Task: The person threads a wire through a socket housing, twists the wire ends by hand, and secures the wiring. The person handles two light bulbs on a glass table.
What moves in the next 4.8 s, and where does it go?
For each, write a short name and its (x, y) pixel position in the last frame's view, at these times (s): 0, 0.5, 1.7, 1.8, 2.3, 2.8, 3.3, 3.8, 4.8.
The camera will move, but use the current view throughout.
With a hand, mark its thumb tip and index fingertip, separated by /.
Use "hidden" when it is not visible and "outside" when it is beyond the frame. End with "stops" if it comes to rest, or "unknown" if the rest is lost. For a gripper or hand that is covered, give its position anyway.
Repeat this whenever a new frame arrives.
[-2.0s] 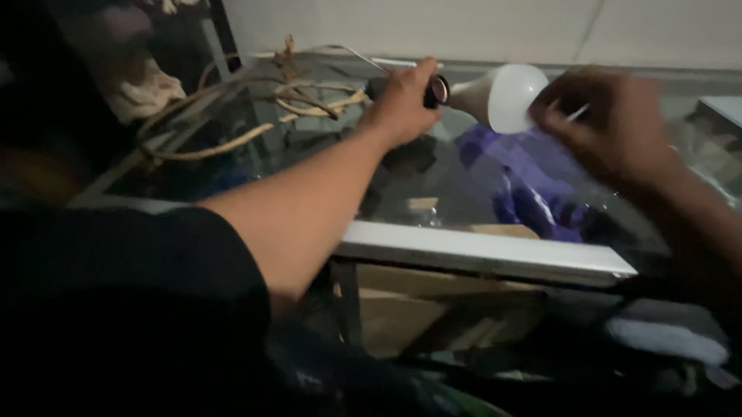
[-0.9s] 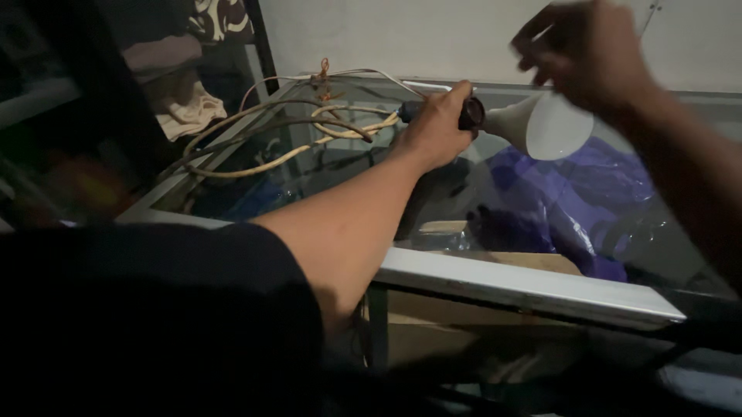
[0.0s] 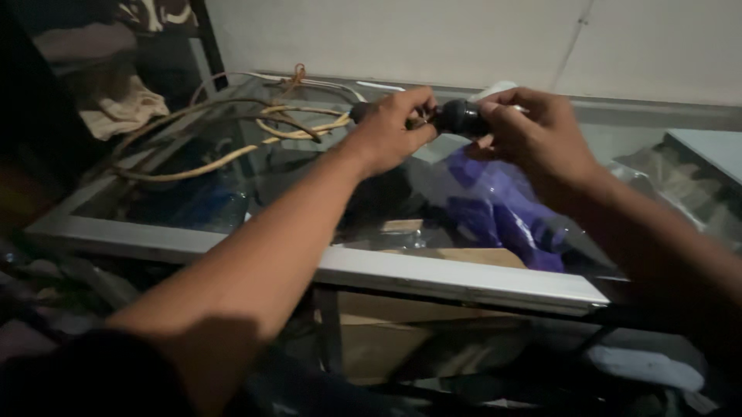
black bulb socket body: (464, 118) (474, 127) (467, 133) (463, 131) (465, 125) (460, 139) (466, 135) (460, 136) (467, 134)
black socket cap: (438, 119) (449, 123) (438, 132) (440, 128) (443, 123) (437, 139) (442, 137) (440, 136) (427, 131)
thin electrical wire: (352, 93) (360, 94) (367, 98) (368, 99) (366, 96) (367, 95) (366, 87) (370, 88) (373, 92)
left hand: (436, 133)/(428, 114) (464, 133)/(438, 127) (471, 146)/(444, 130) (473, 138)/(446, 131) (466, 142)/(445, 117) (464, 163)/(447, 123) (459, 156)/(443, 124) (452, 159)/(445, 123) (427, 127)/(422, 118)
right hand: (488, 113)/(480, 118) (494, 111)/(479, 128) (485, 116)/(474, 131) (483, 119)/(472, 124) (483, 119)/(472, 112) (472, 120)/(464, 122) (472, 140)/(475, 125) (473, 131)/(472, 116) (459, 152)/(459, 124)

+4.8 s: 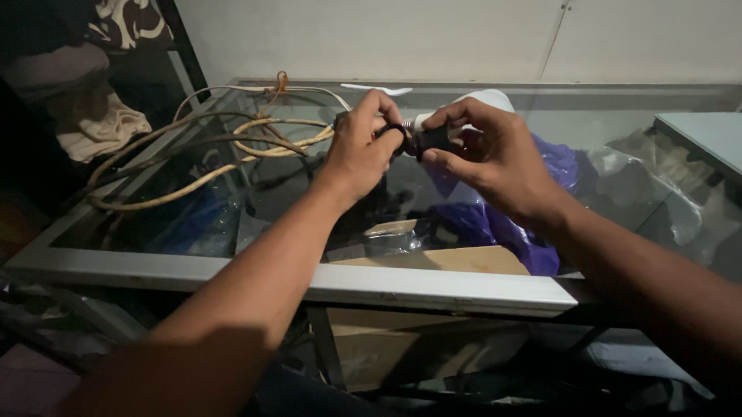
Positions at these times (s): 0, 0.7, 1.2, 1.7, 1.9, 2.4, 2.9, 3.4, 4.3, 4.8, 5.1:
black socket cap: (399, 138) (402, 141) (409, 144) (409, 142) (408, 133) (402, 126) (408, 132) (402, 122) (361, 103) (358, 115) (353, 111)
thin electrical wire: (341, 101) (343, 99) (344, 98) (386, 171) stops
left hand: (399, 134)/(393, 125) (398, 143)/(421, 119) (409, 148)/(418, 129) (415, 132)/(421, 126) (414, 124)/(413, 116) (417, 137)/(421, 115) (418, 123)/(408, 141) (401, 98)/(400, 132) (378, 83)/(355, 92) (361, 69)/(347, 95) (350, 74)/(354, 97)
right hand: (429, 159)/(427, 130) (430, 152)/(426, 130) (428, 162)/(427, 135) (428, 168)/(430, 145) (428, 167)/(431, 148) (423, 167)/(432, 147) (420, 162)/(425, 139) (418, 170)/(428, 135) (427, 152)/(449, 119) (430, 155)/(432, 124) (429, 158)/(429, 126)

